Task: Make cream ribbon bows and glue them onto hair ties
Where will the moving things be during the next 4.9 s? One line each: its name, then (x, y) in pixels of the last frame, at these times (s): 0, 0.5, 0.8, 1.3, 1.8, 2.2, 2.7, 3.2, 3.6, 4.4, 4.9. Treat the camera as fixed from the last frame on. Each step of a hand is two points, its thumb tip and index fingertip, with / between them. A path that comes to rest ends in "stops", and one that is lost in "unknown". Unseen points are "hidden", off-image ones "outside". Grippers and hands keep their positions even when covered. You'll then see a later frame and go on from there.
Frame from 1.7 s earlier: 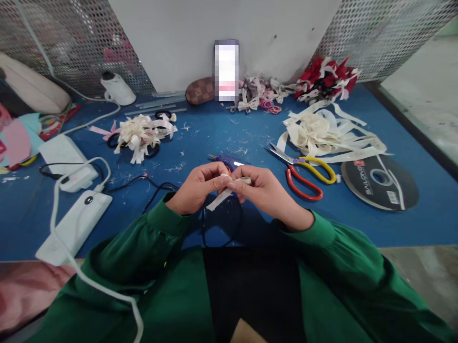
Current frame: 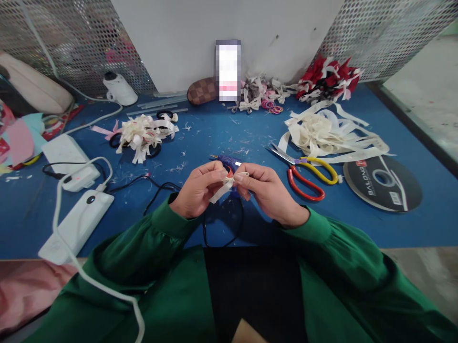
cream ribbon bow: (230, 182) (232, 168) (233, 171) (235, 174) (231, 170) (229, 171) (227, 158) (231, 141) (235, 153) (244, 155) (236, 155)
left hand: (229, 169)/(217, 180) (232, 169)/(229, 180) (238, 174)/(232, 186) (236, 177)/(228, 187) (229, 169)/(232, 171) (233, 171)/(232, 172) (233, 154)/(233, 160) (240, 144)/(240, 152) (243, 152)/(245, 159) (240, 169)/(243, 178) (241, 151)/(240, 156)
right hand: (233, 173)/(238, 186) (233, 171)/(237, 182) (233, 176)/(242, 187) (237, 179)/(251, 184) (233, 172)/(230, 177) (231, 174)/(232, 184) (232, 177)/(232, 186) (244, 137)/(243, 144) (235, 153)/(233, 152) (237, 153)/(248, 161) (235, 159)/(245, 156)

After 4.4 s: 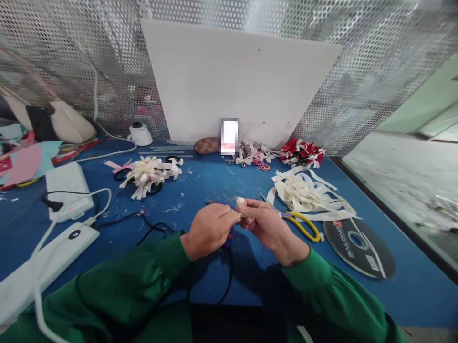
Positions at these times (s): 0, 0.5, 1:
left hand: (236, 219)/(238, 227) (238, 204)/(237, 207) (239, 205)/(234, 211)

